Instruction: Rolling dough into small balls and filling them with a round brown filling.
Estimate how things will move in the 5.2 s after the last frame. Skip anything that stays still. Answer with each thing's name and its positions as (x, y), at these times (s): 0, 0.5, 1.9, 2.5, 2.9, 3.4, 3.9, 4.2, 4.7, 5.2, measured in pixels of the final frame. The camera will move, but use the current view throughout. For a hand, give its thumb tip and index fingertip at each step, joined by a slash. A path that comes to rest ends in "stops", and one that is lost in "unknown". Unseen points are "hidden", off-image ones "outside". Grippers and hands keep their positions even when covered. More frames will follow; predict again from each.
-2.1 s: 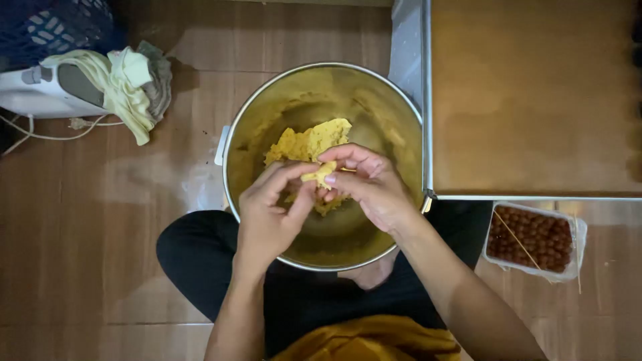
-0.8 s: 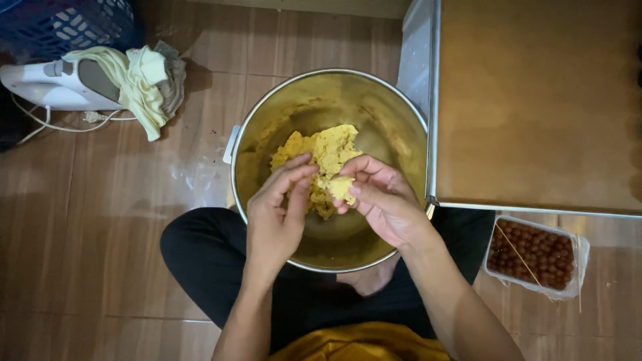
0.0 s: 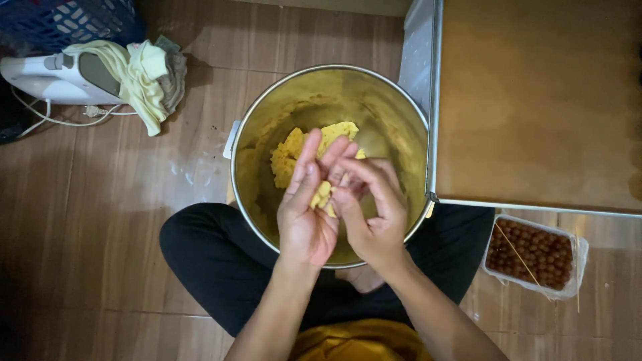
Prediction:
small piece of yellow dough: (322, 198) (349, 206) hidden hidden hidden hidden hidden hidden hidden hidden
left hand: (307, 165)/(318, 132) (298, 181)/(343, 134) (391, 347)/(444, 285) (391, 294)/(421, 212) (390, 330)/(424, 262) (404, 349)/(464, 284) outside/(484, 334) outside/(490, 318) (417, 295)/(456, 220) (405, 283)/(451, 212)
right hand: (336, 188)/(338, 164) (396, 173)/(384, 117) (390, 172)/(309, 167) (358, 190)/(284, 194) (394, 278)/(400, 176) (405, 199)/(352, 174) (374, 190)/(291, 193) (390, 193)/(305, 186) (458, 271)/(456, 170) (395, 183)/(311, 156)

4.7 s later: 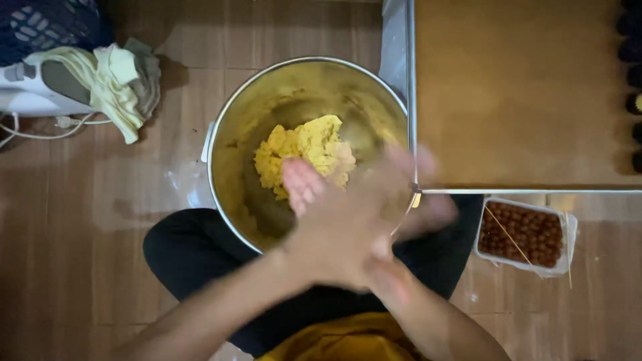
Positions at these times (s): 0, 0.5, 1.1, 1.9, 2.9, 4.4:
small piece of yellow dough: hidden hidden (340, 218) (327, 234) (311, 219) (315, 210)
left hand: (401, 282)/(435, 204) (384, 271)/(427, 196) (263, 193)/(333, 114) (262, 188)/(314, 138) (246, 172)/(313, 132) (248, 174)/(307, 123)
right hand: (438, 255)/(429, 153) (368, 171)/(284, 150) (381, 176)/(407, 98) (326, 162)/(336, 91) (313, 214)/(350, 132) (340, 274)/(325, 216)

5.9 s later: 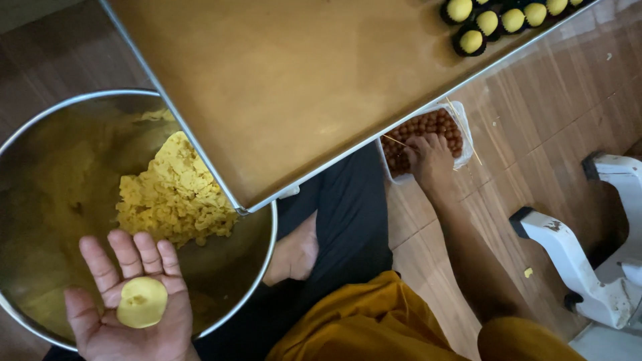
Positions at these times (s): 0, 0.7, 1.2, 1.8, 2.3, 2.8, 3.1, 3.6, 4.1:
thin wooden skewer: (415, 149) (438, 154) (433, 153) (424, 159) (423, 164) (421, 164) (434, 182) (218, 308) (189, 310)
left hand: (68, 290)/(92, 259) (73, 294)/(92, 266) (74, 292)/(97, 268) (73, 291)/(97, 272) (78, 288)/(102, 274) (78, 294)/(101, 278) (82, 297)/(105, 279) (120, 306)/(125, 226) (153, 303)/(115, 232)
right hand: (406, 150)/(409, 142) (432, 152)/(431, 142) (424, 151)/(422, 146) (412, 149)/(410, 147) (414, 157)/(412, 151) (414, 156)/(412, 151) (430, 178)/(428, 175) (256, 280)/(241, 276) (237, 278)/(219, 275)

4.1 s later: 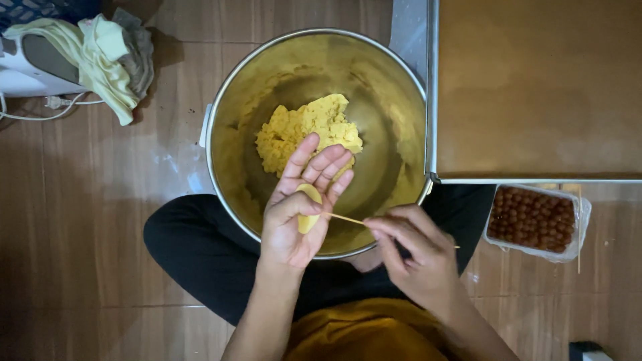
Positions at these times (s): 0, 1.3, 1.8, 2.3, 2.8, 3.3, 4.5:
small piece of yellow dough: (308, 208) (305, 210) (324, 209) (343, 224) (342, 229) (326, 230) (323, 228)
thin wooden skewer: (386, 230) (523, 228) (517, 234) stops
round brown filling ball: hidden (306, 209) (329, 211) (347, 231) (346, 234) hidden hidden
left hand: (317, 208)/(316, 137) (286, 179)/(313, 144) (265, 162)/(325, 118) (284, 181)/(348, 122) (289, 181)/(357, 131) (288, 180)/(345, 128) (276, 174)/(339, 126)
right hand: (375, 230)/(371, 219) (524, 230)/(524, 221) (516, 218)/(521, 212) (346, 241)/(353, 194) (349, 245)/(353, 194) (336, 239)/(342, 221) (343, 231)/(347, 203)

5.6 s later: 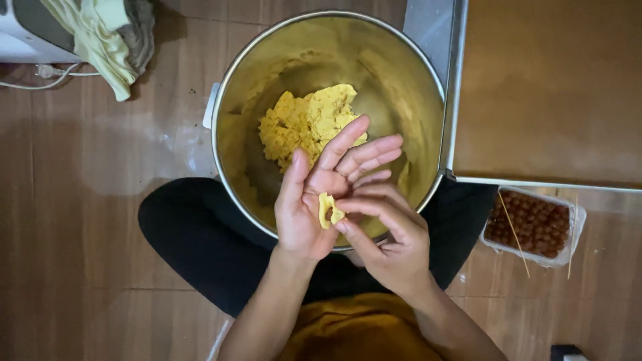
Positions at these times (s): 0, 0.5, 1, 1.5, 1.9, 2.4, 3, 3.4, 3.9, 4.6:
small piece of yellow dough: (329, 211) (336, 222) (344, 222) (335, 217) (343, 214) (380, 192) (373, 204) (367, 207) (370, 206) (375, 206)
left hand: (297, 150)/(365, 120) (302, 163)/(372, 126) (310, 162)/(381, 126) (301, 152)/(362, 125) (304, 154)/(365, 127) (304, 182)/(337, 140) (379, 224)/(372, 195) (367, 220)/(369, 190) (375, 221)/(366, 187) (381, 226)/(372, 189)
right hand: (338, 222)/(341, 199) (347, 229)/(345, 194) (349, 231)/(355, 190) (346, 239)/(339, 227) (337, 234)/(336, 221) (394, 198)/(403, 165) (390, 209)/(383, 182) (396, 218)/(379, 193) (398, 204)/(381, 190) (396, 210)/(385, 184)

